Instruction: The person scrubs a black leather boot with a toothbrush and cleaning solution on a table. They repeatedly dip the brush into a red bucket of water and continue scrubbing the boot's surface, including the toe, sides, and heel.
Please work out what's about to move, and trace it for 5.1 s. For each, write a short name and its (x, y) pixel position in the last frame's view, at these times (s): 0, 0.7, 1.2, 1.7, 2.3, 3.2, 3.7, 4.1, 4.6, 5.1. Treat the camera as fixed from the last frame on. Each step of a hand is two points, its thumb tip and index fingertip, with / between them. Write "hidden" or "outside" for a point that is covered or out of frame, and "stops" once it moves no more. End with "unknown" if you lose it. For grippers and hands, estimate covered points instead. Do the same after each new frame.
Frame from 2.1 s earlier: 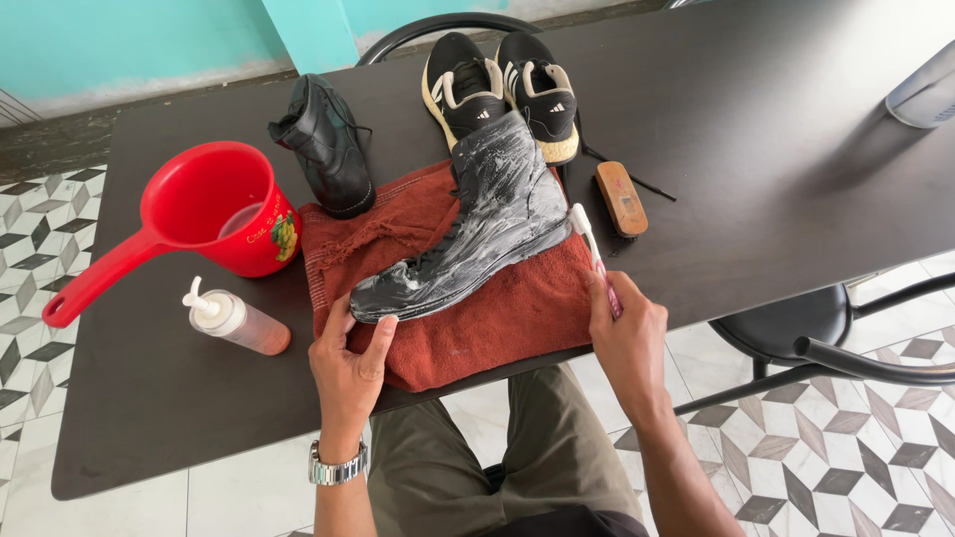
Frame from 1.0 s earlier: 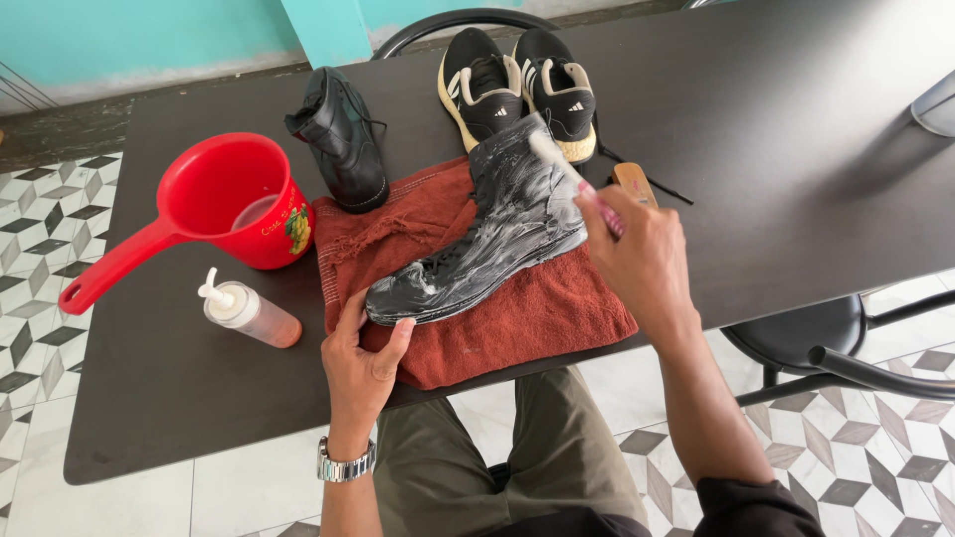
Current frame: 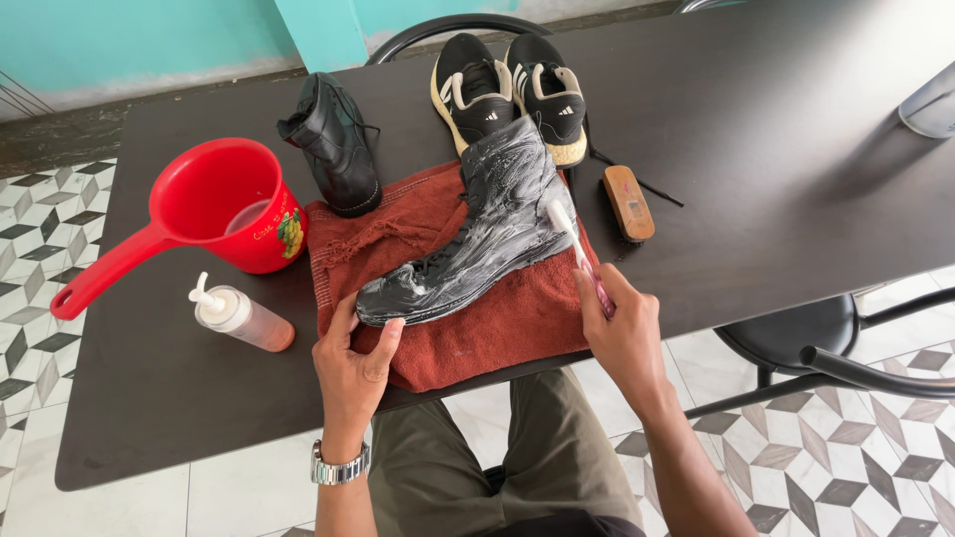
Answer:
black leather boot: (486, 239) (486, 238) (486, 234) (484, 238) (478, 264) stops
pink and white toothbrush: (580, 257) (590, 275) (575, 283) (597, 269) (547, 316) (242, 177) (270, 211) (260, 209) (240, 196) (456, 299)
left hand: (401, 320)/(377, 296) (399, 317)/(376, 295) (395, 313)/(377, 295) (397, 318)/(376, 295) (411, 364)/(375, 304) (171, 210)/(130, 275) (188, 237)/(152, 269) (184, 228)/(151, 267) (177, 218)/(156, 264) (348, 225)/(310, 198)
right hand: (578, 278)/(582, 295) (587, 297)/(589, 319) (568, 300)/(572, 312) (593, 290)/(595, 310) (561, 338)/(569, 342) (247, 175)/(265, 171) (300, 204)/(307, 192) (279, 205)/(302, 200) (248, 193)/(277, 198) (476, 320)/(483, 333)

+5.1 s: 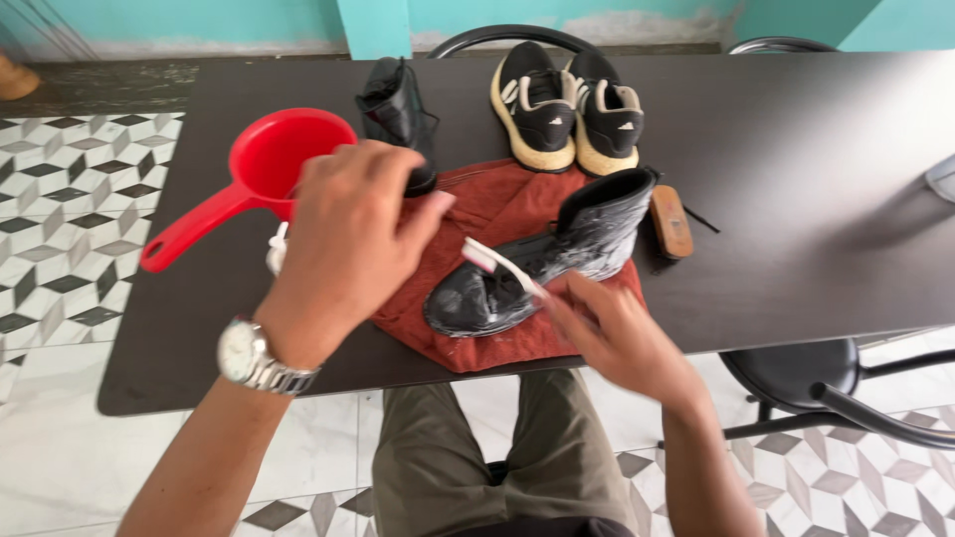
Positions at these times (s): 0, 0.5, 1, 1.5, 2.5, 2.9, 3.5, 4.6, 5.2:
black leather boot: (549, 261) (547, 269) (574, 243) (582, 247) (505, 234) (511, 241) (502, 226) (498, 222) (496, 223)
pink and white toothbrush: (527, 282) (618, 335) (664, 324) (715, 287) (601, 289) (568, 308) (517, 314) (522, 299) (522, 320)
left hand: (449, 197)/(418, 168) (559, 187)/(588, 198) (590, 163)/(559, 200) (552, 154)/(550, 144) (452, 189)/(428, 219) (454, 217)/(434, 202) (439, 204)/(419, 184) (421, 205)/(437, 204) (420, 204)/(436, 202)
right hand: (545, 303)/(546, 317) (634, 356)/(626, 373) (677, 347)/(657, 353) (721, 314)/(695, 315) (608, 320)/(586, 317) (571, 328)/(563, 320) (523, 337)/(519, 316) (526, 322)/(526, 301) (527, 341)/(527, 320)

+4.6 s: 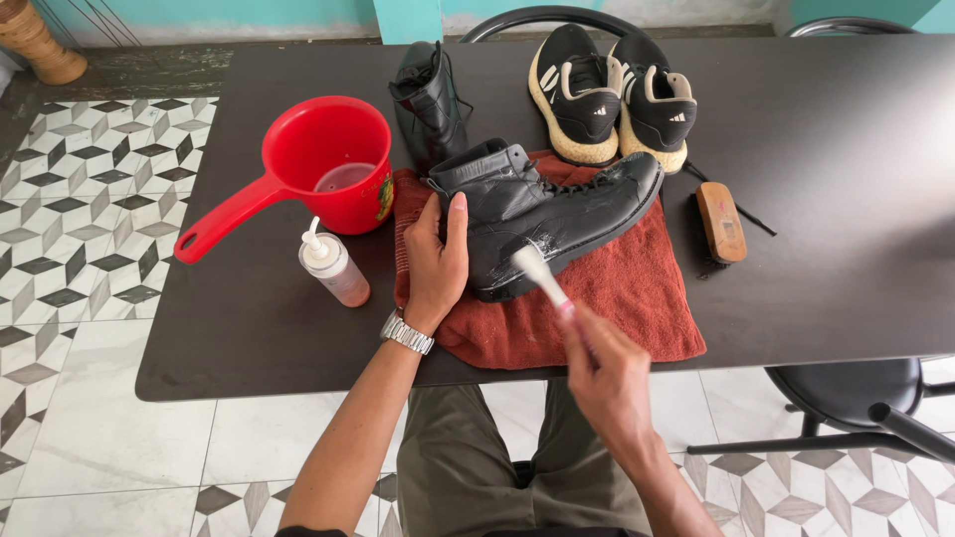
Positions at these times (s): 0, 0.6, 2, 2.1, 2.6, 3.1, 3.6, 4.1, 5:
pink and white toothbrush: (560, 301) (559, 324) (559, 292) (567, 273) (555, 265) (558, 268) (596, 282) (598, 253) (603, 286)
left hand: (457, 200)/(473, 198) (456, 198)/(472, 196) (454, 197)/(471, 202) (455, 197)/(472, 202) (455, 194)/(475, 207) (456, 198)/(475, 205) (457, 199)/(474, 208) (464, 201)/(479, 219) (463, 202)/(477, 221)
right hand: (563, 327)/(564, 304) (563, 346)/(564, 324) (558, 312)/(555, 304) (572, 300)/(561, 293) (560, 285)/(554, 282) (559, 292)/(556, 287) (598, 307)/(593, 303) (601, 273)/(601, 280) (603, 308)/(602, 312)

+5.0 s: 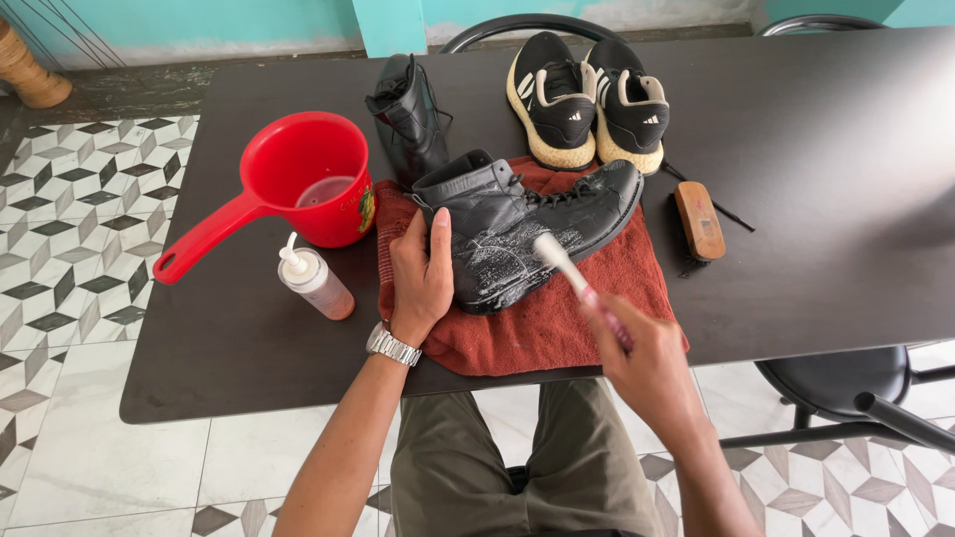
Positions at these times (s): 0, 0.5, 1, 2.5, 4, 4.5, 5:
pink and white toothbrush: (583, 289) (608, 274) (618, 269) (613, 284) (606, 290) (590, 298) (562, 316)
left hand: (439, 213)/(455, 230) (435, 213)/(456, 222) (436, 213)/(454, 223) (438, 228)/(439, 182) (422, 218)/(421, 173) (418, 216)/(419, 170) (417, 218)/(415, 178)
right hand: (584, 311)/(583, 314) (606, 297)/(602, 297) (617, 287)/(610, 295) (611, 302)/(609, 307) (604, 309)/(602, 302) (591, 317)/(588, 305) (563, 339)/(555, 323)

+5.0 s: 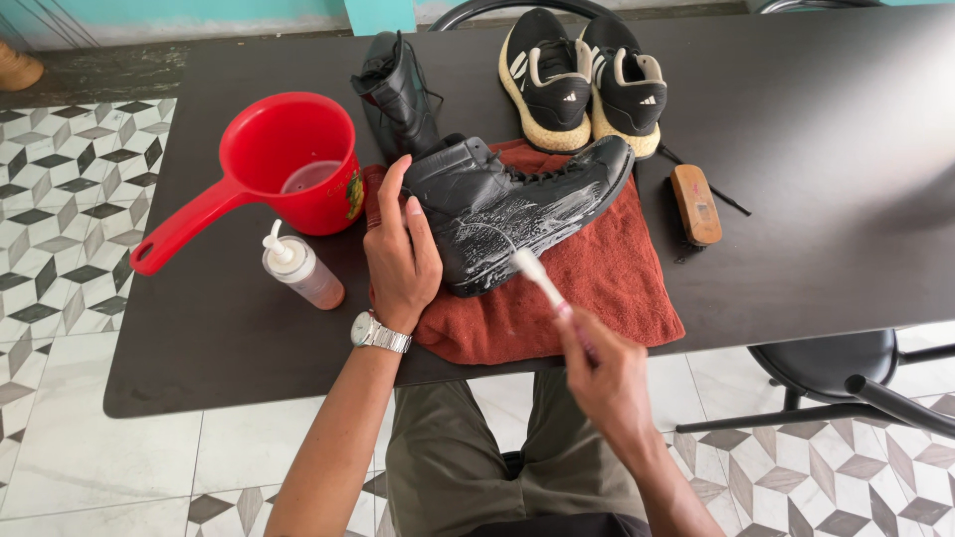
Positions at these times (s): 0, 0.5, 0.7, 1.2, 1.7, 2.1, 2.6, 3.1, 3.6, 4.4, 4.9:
pink and white toothbrush: (558, 303) (520, 323) (516, 324) (563, 298) (625, 251) (638, 242) (641, 237) (670, 270) (645, 298) (655, 275) (679, 257)
left hand: (409, 203)/(406, 161) (406, 205)/(403, 161) (405, 203)/(404, 161) (406, 200)/(407, 154) (407, 196)/(414, 148) (412, 199)/(415, 153) (441, 198)/(382, 156) (438, 182)/(441, 197) (412, 170)/(419, 190) stops
right hand: (559, 327)/(551, 311) (525, 348)/(524, 326) (520, 346)/(522, 328) (561, 319)/(559, 305) (627, 272)/(618, 262) (635, 263)/(631, 258) (640, 258)/(638, 252) (672, 295)/(663, 281) (642, 314)/(638, 296) (653, 296)/(646, 277) (677, 277)/(671, 265)

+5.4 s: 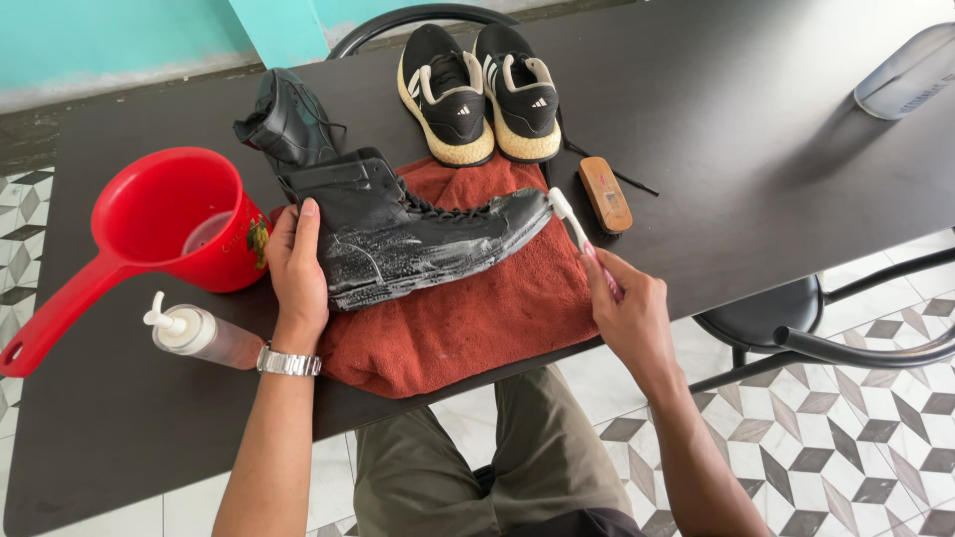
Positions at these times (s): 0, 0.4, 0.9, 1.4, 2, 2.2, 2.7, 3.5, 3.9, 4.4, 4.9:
pink and white toothbrush: (583, 243) (579, 244) (568, 247) (557, 278) (553, 279) (541, 288) (535, 282) (560, 222) (539, 239) (561, 237) (586, 220)
right hand: (584, 262)/(581, 256) (577, 263)/(576, 259) (569, 264)/(569, 262) (559, 299)/(553, 289) (552, 299)/(546, 290) (540, 311)/(536, 299) (532, 306)/(533, 300) (568, 231)/(578, 262) (550, 244)/(582, 283) (575, 246)/(580, 276) (594, 231)/(590, 236)

